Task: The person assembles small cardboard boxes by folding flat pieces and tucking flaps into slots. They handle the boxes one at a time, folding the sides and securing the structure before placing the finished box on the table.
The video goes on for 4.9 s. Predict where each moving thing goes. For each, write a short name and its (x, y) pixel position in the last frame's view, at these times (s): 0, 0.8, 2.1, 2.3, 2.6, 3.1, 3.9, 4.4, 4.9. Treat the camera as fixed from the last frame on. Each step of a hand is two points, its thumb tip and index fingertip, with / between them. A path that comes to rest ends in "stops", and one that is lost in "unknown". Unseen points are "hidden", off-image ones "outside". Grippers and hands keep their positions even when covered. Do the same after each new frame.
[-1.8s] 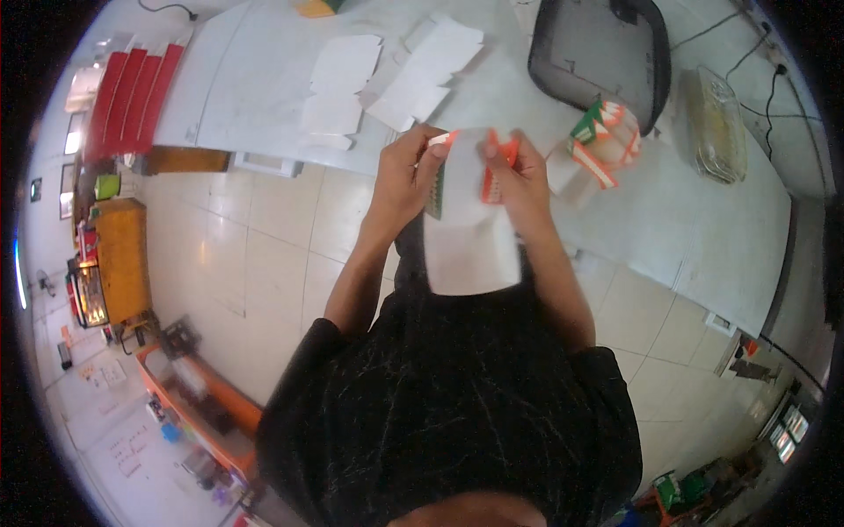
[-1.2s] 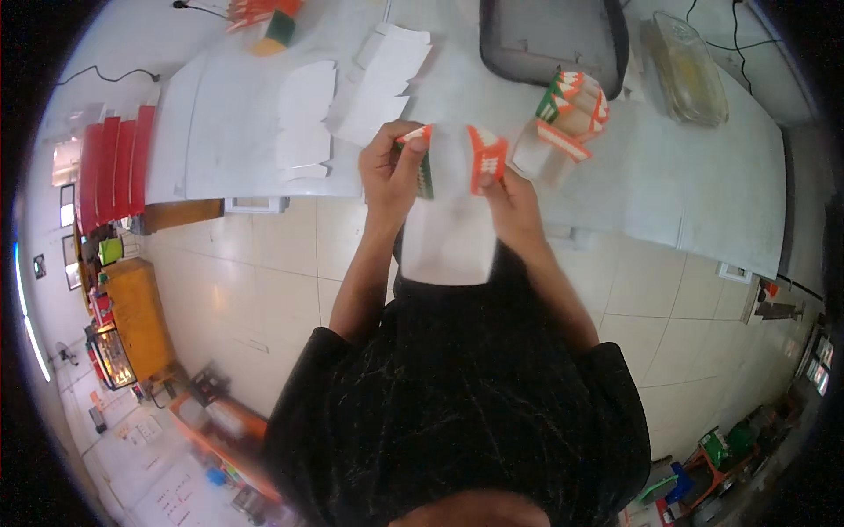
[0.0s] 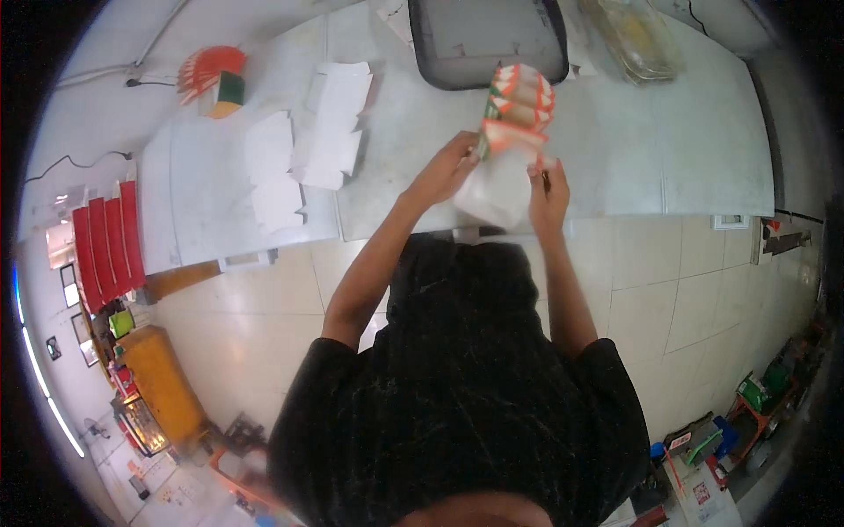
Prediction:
orange, green and white cardboard food box: (502, 178) (517, 127) (504, 146) stops
orange, green and white cardboard food box: (335, 125) (335, 125) (335, 125) (336, 122) (337, 122) (332, 129) (369, 126) (322, 135) (329, 139)
left hand: (478, 156)/(482, 145) (487, 113)/(480, 111) (393, 144)/(375, 131) (346, 182)/(335, 174) (334, 183)/(331, 182) (305, 176)/(303, 182) (371, 214)/(373, 206) (374, 213)/(377, 203) (387, 207)/(389, 191)
right hand: (531, 167)/(531, 162) (543, 129)/(545, 135) (528, 153)/(548, 133) (530, 161)/(559, 138) (522, 179)/(546, 153) (411, 225)/(410, 204) (398, 172)/(395, 181) (390, 195)/(394, 197) (396, 199)/(393, 194)

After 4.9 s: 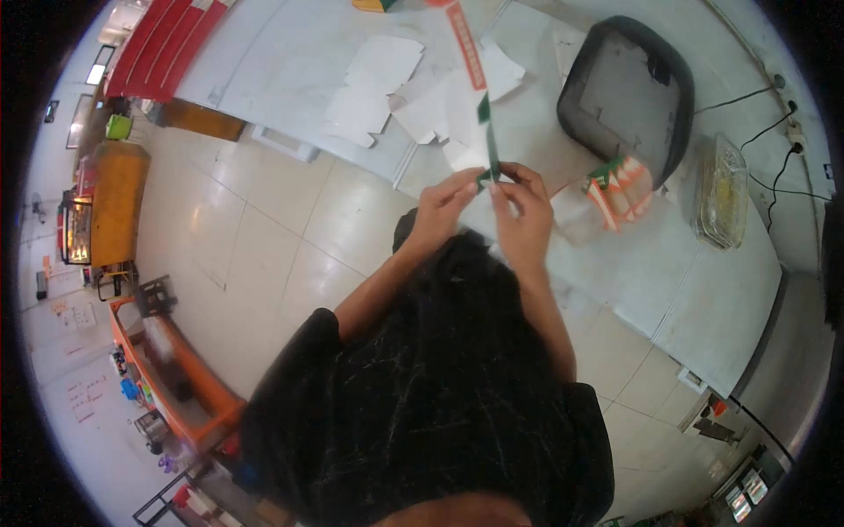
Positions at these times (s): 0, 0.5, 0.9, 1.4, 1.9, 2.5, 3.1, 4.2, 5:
orange, green and white cardboard food box: (472, 99) (441, 107) (439, 106) (474, 107) (450, 162) (453, 172) (427, 175) (434, 192) (492, 158)
left hand: (473, 188)/(482, 176) (474, 189)/(480, 178) (477, 192)/(480, 177) (478, 198)/(482, 180) (453, 153)/(464, 159) (465, 183)/(470, 178) (468, 187)/(465, 175) (470, 182)/(458, 156) (495, 201)/(504, 190)
right hand: (496, 188)/(495, 182) (489, 192)/(490, 186) (490, 190)/(493, 186) (488, 184)/(502, 162) (496, 189)/(493, 170) (508, 183)/(507, 172) (500, 183)/(496, 180) (493, 194)/(502, 174) (512, 190)/(539, 163)

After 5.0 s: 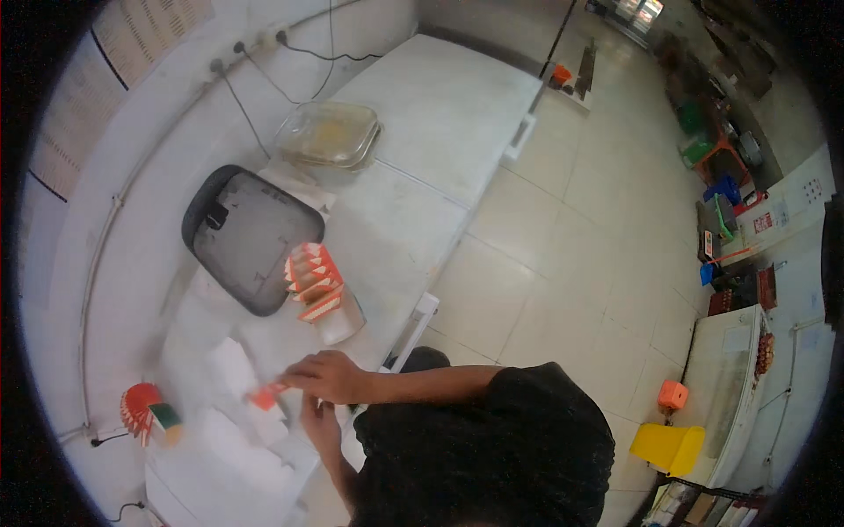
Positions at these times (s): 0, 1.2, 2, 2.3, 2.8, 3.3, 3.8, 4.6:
orange, green and white cardboard food box: (283, 402) (277, 477) (279, 484) (273, 488) (272, 507) (270, 516) (273, 525) (260, 521)
left hand: (322, 395)/(316, 383) (267, 467)/(263, 459) (271, 469)/(268, 465) (267, 477)/(264, 471) (265, 490)/(260, 484) (260, 500)/(250, 498) (264, 505)/(252, 502) (257, 502)/(245, 496)
right hand: (304, 394)/(279, 377) (277, 474)/(272, 465) (269, 480)/(262, 475) (266, 490)/(264, 486) (259, 497)/(257, 496) (253, 500)/(252, 499) (255, 510)/(254, 510) (258, 510)/(245, 504)

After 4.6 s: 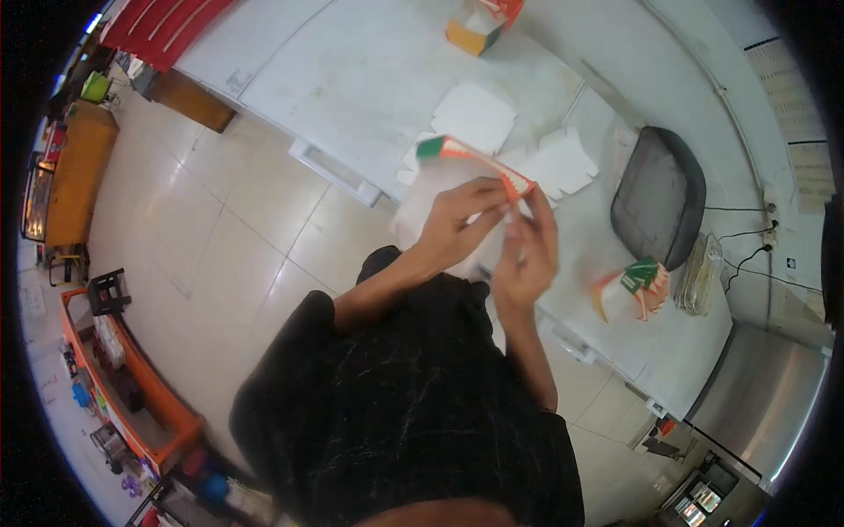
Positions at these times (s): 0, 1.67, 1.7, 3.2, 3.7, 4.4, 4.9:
orange, green and white cardboard food box: (458, 200) (483, 155) (481, 155) (445, 168) (446, 178) (443, 179) (448, 184)
left hand: (505, 216)/(513, 197) (483, 218)/(487, 206) (484, 218)/(488, 206) (474, 237)/(483, 222) (479, 244)/(487, 227) (474, 245)/(481, 231) (475, 251)/(487, 233)
right hand: (510, 226)/(514, 203) (502, 223)/(499, 223) (503, 223)/(500, 222) (494, 239)/(498, 236) (494, 244)/(504, 242) (491, 246)/(502, 245) (493, 247)/(506, 249)

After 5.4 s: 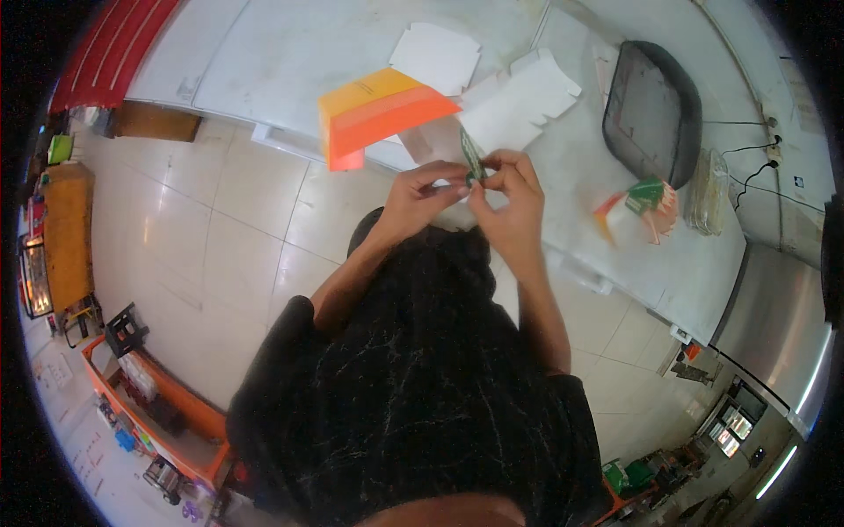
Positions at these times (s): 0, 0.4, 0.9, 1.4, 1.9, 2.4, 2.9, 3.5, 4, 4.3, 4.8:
orange, green and white cardboard food box: (409, 129) (407, 130) (406, 130) (401, 114) (402, 86) (476, 106) (452, 123) (448, 145) (457, 156) (452, 166) (448, 170)
left hand: (461, 192)/(466, 174) (461, 194)/(467, 175) (458, 192)/(463, 172) (457, 168)/(462, 152) (435, 141)/(444, 131) (445, 168)/(449, 155) (431, 168)/(430, 136) (478, 191)/(474, 168) (472, 175)/(476, 167) stops
right hand: (473, 188)/(488, 185) (470, 188)/(486, 186) (472, 185)/(485, 182) (473, 166)/(477, 164) (432, 176)/(436, 144) (522, 103)/(523, 93) (505, 129)/(509, 132) (496, 163)/(501, 166) (503, 176)/(499, 171) (496, 173)/(493, 169) (483, 173)/(483, 170)

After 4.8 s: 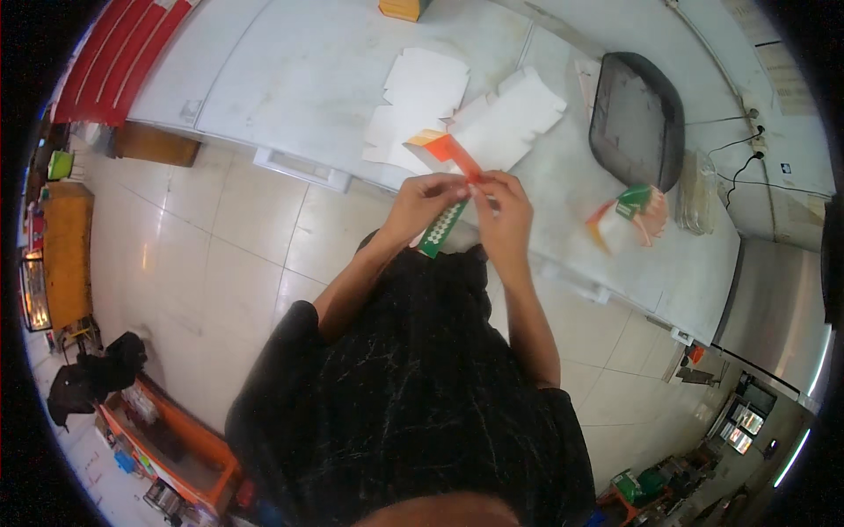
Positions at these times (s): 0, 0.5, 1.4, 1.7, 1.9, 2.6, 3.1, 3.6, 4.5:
orange, green and white cardboard food box: (444, 187) (447, 186) (450, 201) (449, 193) (445, 186) (447, 176) (467, 160) (516, 205) (578, 255)
left hand: (463, 192)/(467, 183) (461, 186)/(467, 177) (466, 179)/(468, 167) (468, 178)/(470, 166) (467, 172)/(468, 161) (466, 171)/(469, 157) (478, 175)/(482, 162) (492, 233)/(492, 227) (590, 202)/(585, 199)
right hand: (477, 188)/(477, 185) (471, 193)/(471, 188) (488, 177)/(489, 160) (493, 171)/(490, 158) (494, 165)/(491, 152) (485, 168)/(486, 158) (474, 193)/(485, 161) (575, 190)/(550, 177) (606, 217)/(599, 220)

